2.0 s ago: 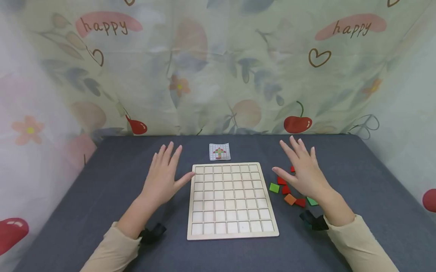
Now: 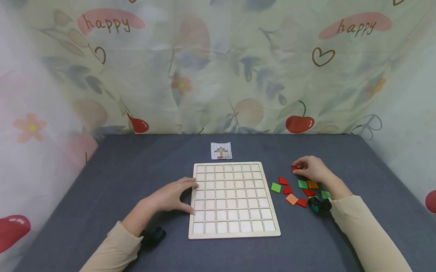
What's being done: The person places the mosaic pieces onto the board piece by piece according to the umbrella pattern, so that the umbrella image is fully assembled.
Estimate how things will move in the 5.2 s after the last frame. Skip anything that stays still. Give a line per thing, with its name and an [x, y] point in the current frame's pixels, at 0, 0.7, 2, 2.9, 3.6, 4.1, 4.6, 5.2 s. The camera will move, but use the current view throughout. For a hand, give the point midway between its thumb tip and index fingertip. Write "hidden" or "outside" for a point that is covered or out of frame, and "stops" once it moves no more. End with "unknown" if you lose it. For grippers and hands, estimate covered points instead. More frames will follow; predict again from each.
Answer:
red triangle tile: [296, 168] [263, 166] [228, 174] stops
red quarter-circle tile: [283, 181] [283, 181] [283, 181] [283, 181] [283, 181] [283, 181] [282, 179] [269, 177]
right hand: [290, 168] [260, 167] [226, 175] [243, 165] [277, 174] [278, 179] [278, 179] [266, 177]

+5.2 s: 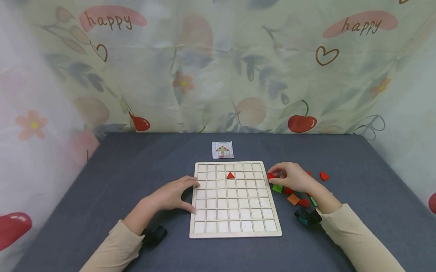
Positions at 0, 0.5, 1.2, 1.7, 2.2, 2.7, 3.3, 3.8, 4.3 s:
red quarter-circle tile: [271, 177] [252, 180] [241, 181] stops
right hand: [268, 177] [249, 181] [238, 182] [237, 183] [240, 179] [263, 171] [283, 184] [284, 189] [284, 190]

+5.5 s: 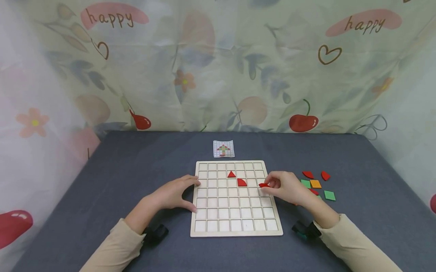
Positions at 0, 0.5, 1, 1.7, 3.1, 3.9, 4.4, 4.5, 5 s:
red quarter-circle tile: [264, 185] [255, 188] [253, 189] stops
lime green square tile: hidden hidden hidden hidden [278, 187] [258, 185] [245, 190] stops
right hand: [262, 187] [253, 190] [252, 190] [254, 189] [280, 188] [261, 186] [249, 190] stops

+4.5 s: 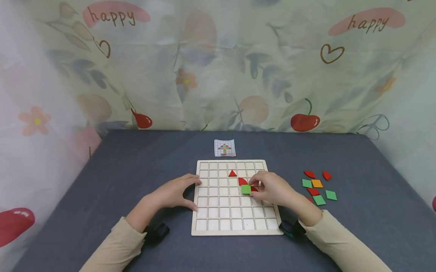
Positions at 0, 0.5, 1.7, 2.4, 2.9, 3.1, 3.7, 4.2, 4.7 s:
green square tile: [307, 183] [307, 183] [307, 183] [307, 183] [305, 183] [302, 180] [274, 178] [255, 179] [240, 179]
right hand: [249, 189] [248, 189] [284, 175] [300, 182] [300, 182] [297, 180] [270, 178] [252, 179] [237, 179]

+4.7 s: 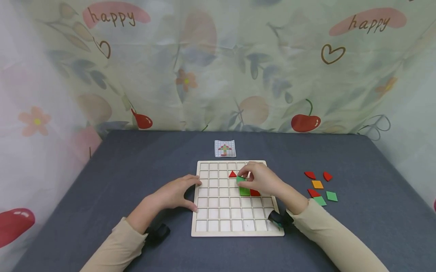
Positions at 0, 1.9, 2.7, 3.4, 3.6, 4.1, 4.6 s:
orange square tile: [297, 200] [297, 200] [297, 200] [297, 201] [296, 200] [289, 189] [267, 185]
right hand: [237, 180] [245, 175] [287, 189] [294, 198] [293, 199] [287, 190] [267, 186]

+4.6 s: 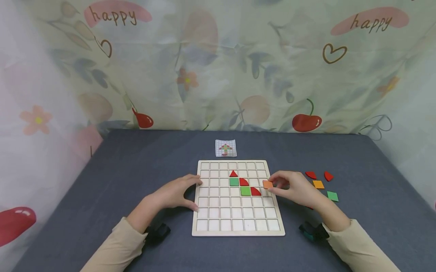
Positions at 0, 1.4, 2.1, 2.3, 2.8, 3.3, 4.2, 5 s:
orange square tile: [268, 184] [236, 191] stops
right hand: [267, 185] [236, 190] [235, 190] [235, 191] [253, 181] [289, 171] [329, 195] [325, 190]

